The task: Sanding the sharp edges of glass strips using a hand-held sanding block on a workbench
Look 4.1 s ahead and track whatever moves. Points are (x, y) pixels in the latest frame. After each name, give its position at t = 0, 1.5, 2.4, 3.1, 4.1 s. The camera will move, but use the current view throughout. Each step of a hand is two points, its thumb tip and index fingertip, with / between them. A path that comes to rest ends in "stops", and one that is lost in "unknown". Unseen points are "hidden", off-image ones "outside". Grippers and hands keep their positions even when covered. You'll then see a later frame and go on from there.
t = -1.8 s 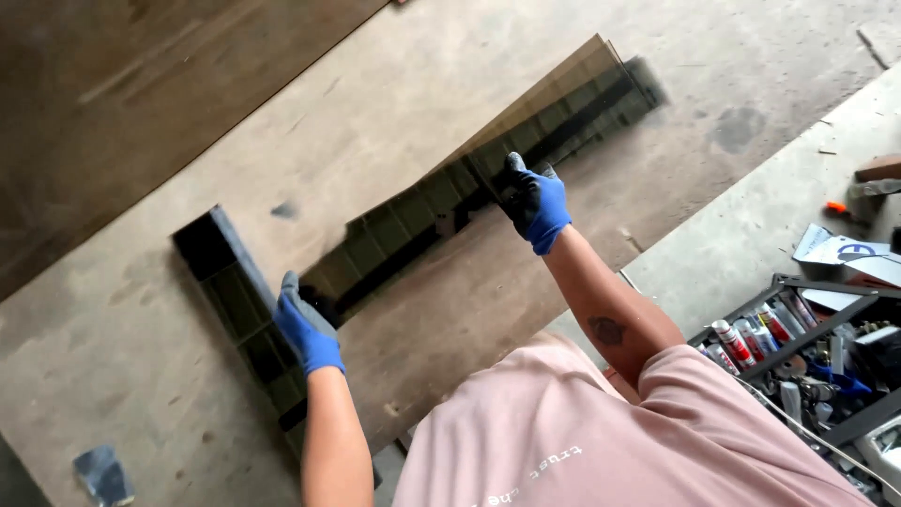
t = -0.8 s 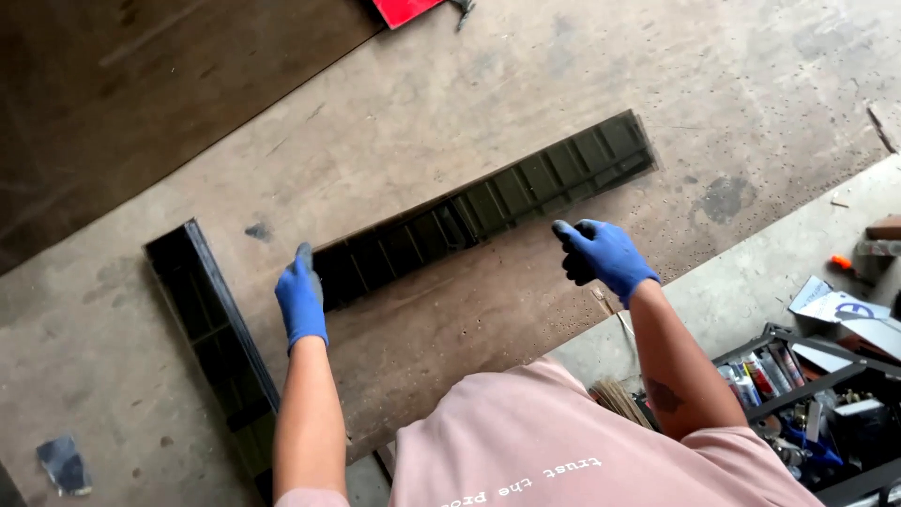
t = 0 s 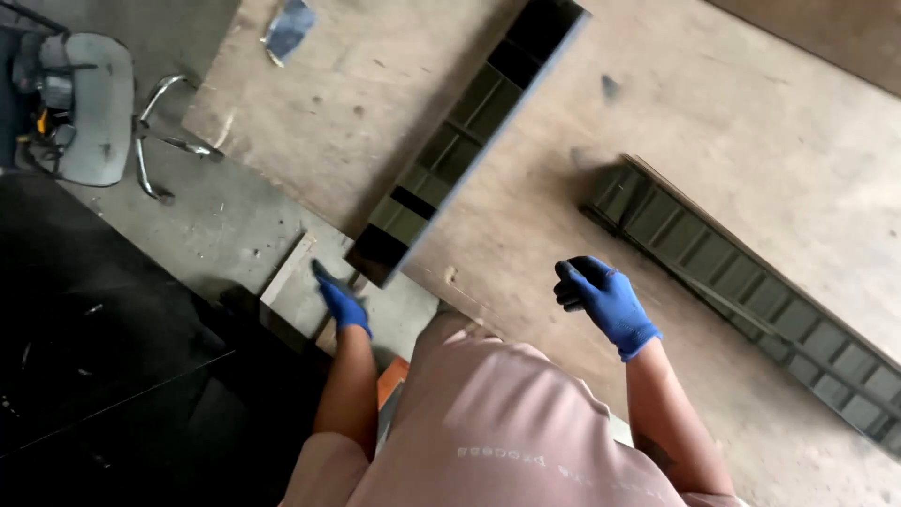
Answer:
short stack of dark glass strips: (467, 141) (460, 110) (375, 133) (427, 151) (412, 137)
blue-grey sanding block: (287, 30) (287, 30) (287, 30) (294, 11) (303, 16)
left hand: (318, 248)/(336, 260) (281, 140)/(282, 138) (222, 13)/(233, 18) outside/(315, 18) (301, 18)/outside
right hand: (561, 266)/(558, 264) (521, 92)/(524, 106) (400, 196)/(387, 178) (434, 218)/(429, 226) (499, 210)/(544, 170)

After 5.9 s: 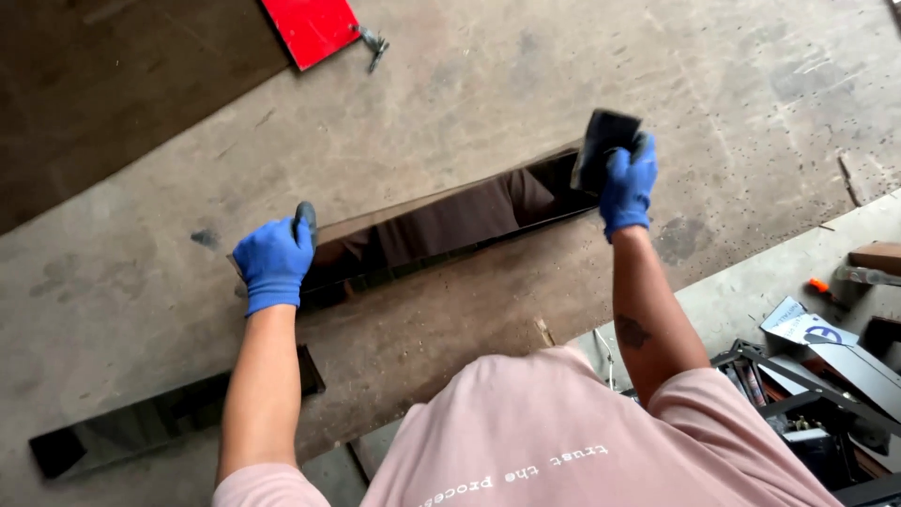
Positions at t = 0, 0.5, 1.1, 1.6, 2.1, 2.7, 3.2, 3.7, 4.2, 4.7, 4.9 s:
blue-grey sanding block: (605, 149) (706, 233) (655, 216) (454, 365) (420, 368) (496, 358) (418, 373) (433, 369) (367, 407) (398, 391) (403, 392)
single tinted glass strip: (429, 225) (491, 323) (432, 398) (388, 408) (404, 377) (497, 358) (416, 471) (440, 426) (475, 355) (446, 414) (468, 387)
left hand: (304, 220)/(292, 240) (357, 314)/(347, 337) (331, 392)/(312, 410) (312, 401)/(276, 410) outside/(187, 462) (364, 456)/(368, 427) outside (349, 478)/(350, 479) (363, 404)/(365, 411) (364, 473)/(373, 462) (356, 453)/(367, 455)
right hand: (617, 152)/(617, 142) (736, 234)/(752, 218) (675, 189)/(666, 210) (446, 355)/(431, 334) (420, 367)/(424, 360) (498, 375)/(505, 361) (427, 386)/(408, 380) (435, 386)/(401, 370) (350, 452)/(317, 426) (383, 422)/(347, 394) (389, 415)/(361, 395)

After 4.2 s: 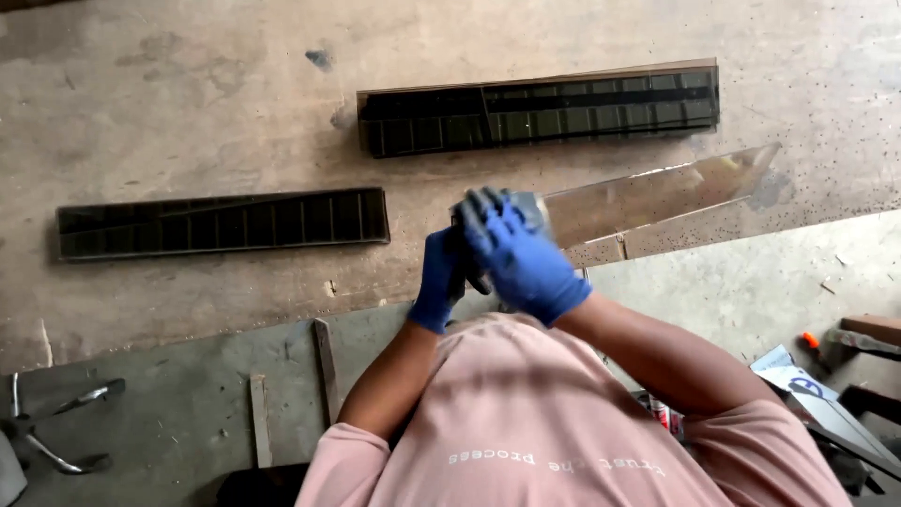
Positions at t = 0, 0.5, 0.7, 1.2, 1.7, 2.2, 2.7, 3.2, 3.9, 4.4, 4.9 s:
blue-grey sanding block: (510, 215) (547, 206) (560, 201) (714, 174) (752, 160) (778, 155) (794, 172) (848, 180) (771, 186) (595, 239) (538, 255)
single tinted glass strip: (612, 207) (619, 209) (626, 208) (657, 205) (596, 211) (594, 208) (625, 219) (644, 223) (634, 228) (652, 221) (629, 235)
left hand: (470, 245)/(473, 248) (496, 270)/(515, 256) (476, 265)/(487, 269) (518, 264)/(519, 265) (467, 249)/(476, 261) (472, 246)/(469, 237) (516, 264)/(508, 239) (542, 266)/(535, 262) (499, 275)/(488, 253) (481, 261)/(509, 210) (475, 264)/(492, 238)
right hand: (479, 255)/(459, 216) (521, 233)/(500, 191) (538, 220)/(521, 188) (700, 194)/(693, 161) (747, 174)/(723, 147) (771, 179)/(751, 141) (793, 192)/(772, 158) (859, 205)/(841, 160) (754, 200)/(747, 171) (571, 260)/(540, 227) (518, 278)/(490, 249)

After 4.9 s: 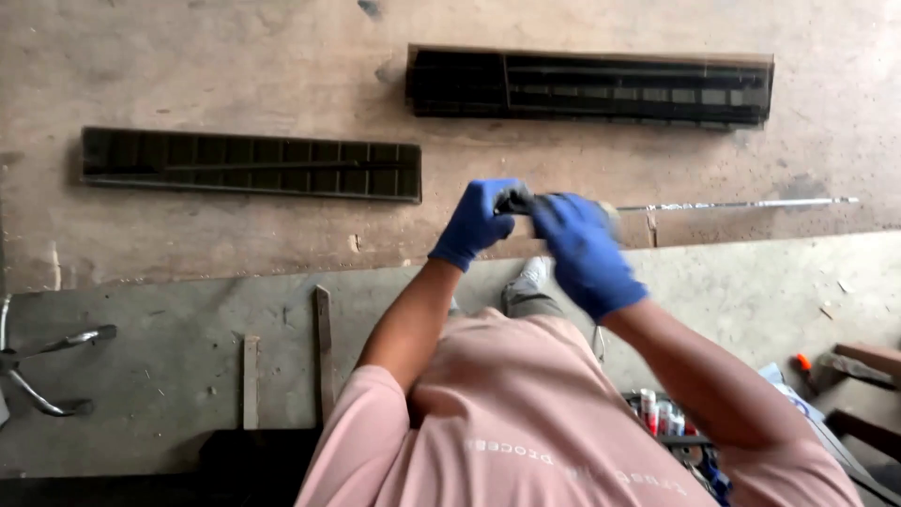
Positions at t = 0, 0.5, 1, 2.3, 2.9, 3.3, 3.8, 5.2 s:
blue-grey sanding block: (580, 217) (589, 206) (608, 121) (801, 205) (851, 198) (860, 210) outside (566, 301)
single tinted glass strip: (676, 206) (686, 203) (685, 193) (696, 211) (683, 216) (675, 219) (668, 211) (634, 223)
left hand: (510, 222)/(531, 198) (519, 205)/(533, 154) (524, 191)/(529, 190) (551, 208)/(532, 226) (577, 200)/(556, 225) (558, 183)/(551, 224) (573, 214)/(535, 227) (493, 267)/(495, 277)
right hand: (554, 239)/(531, 206) (556, 224)/(539, 197) (582, 160)/(569, 142) (777, 205)/(772, 180) (829, 205)/(818, 184) (861, 241)/(862, 195) (898, 228)/outside (596, 280)/(589, 280)

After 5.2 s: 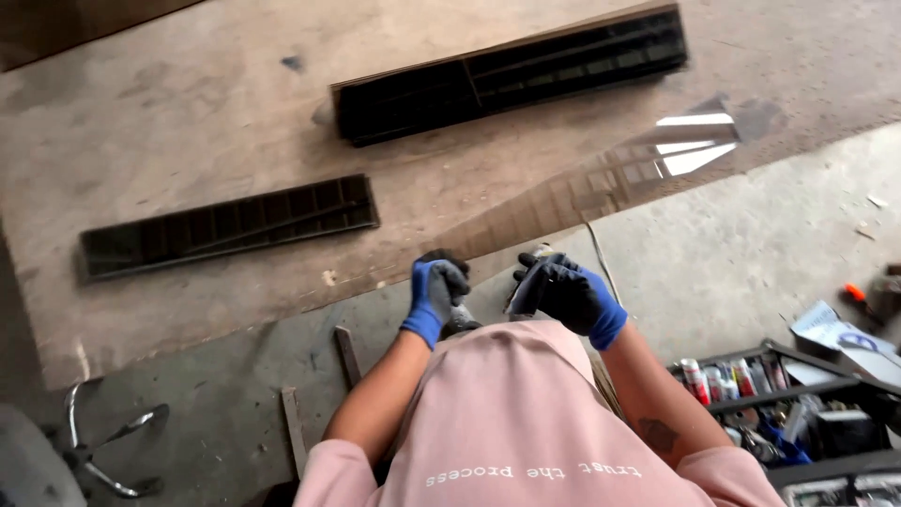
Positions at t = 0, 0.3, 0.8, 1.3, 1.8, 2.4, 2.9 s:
blue-grey sanding block: (532, 286) (510, 269) (532, 262) (760, 189) (544, 156) (488, 180) (456, 187)
single tinted glass strip: (584, 194) (590, 201) (595, 206) (623, 160) (566, 155) (520, 179) (538, 170)
left hand: (462, 269)/(467, 278) (463, 271)/(474, 275) (466, 271)/(495, 267) (484, 268)/(492, 243) (472, 256)/(479, 272) (413, 257)/(418, 257) (401, 240)/(404, 241)
right hand: (555, 258)/(550, 260) (504, 266)/(500, 267) (553, 247)/(548, 244) (774, 194)/(779, 172) (541, 181)/(510, 154) (484, 205)/(460, 172) (429, 228)/(414, 202)

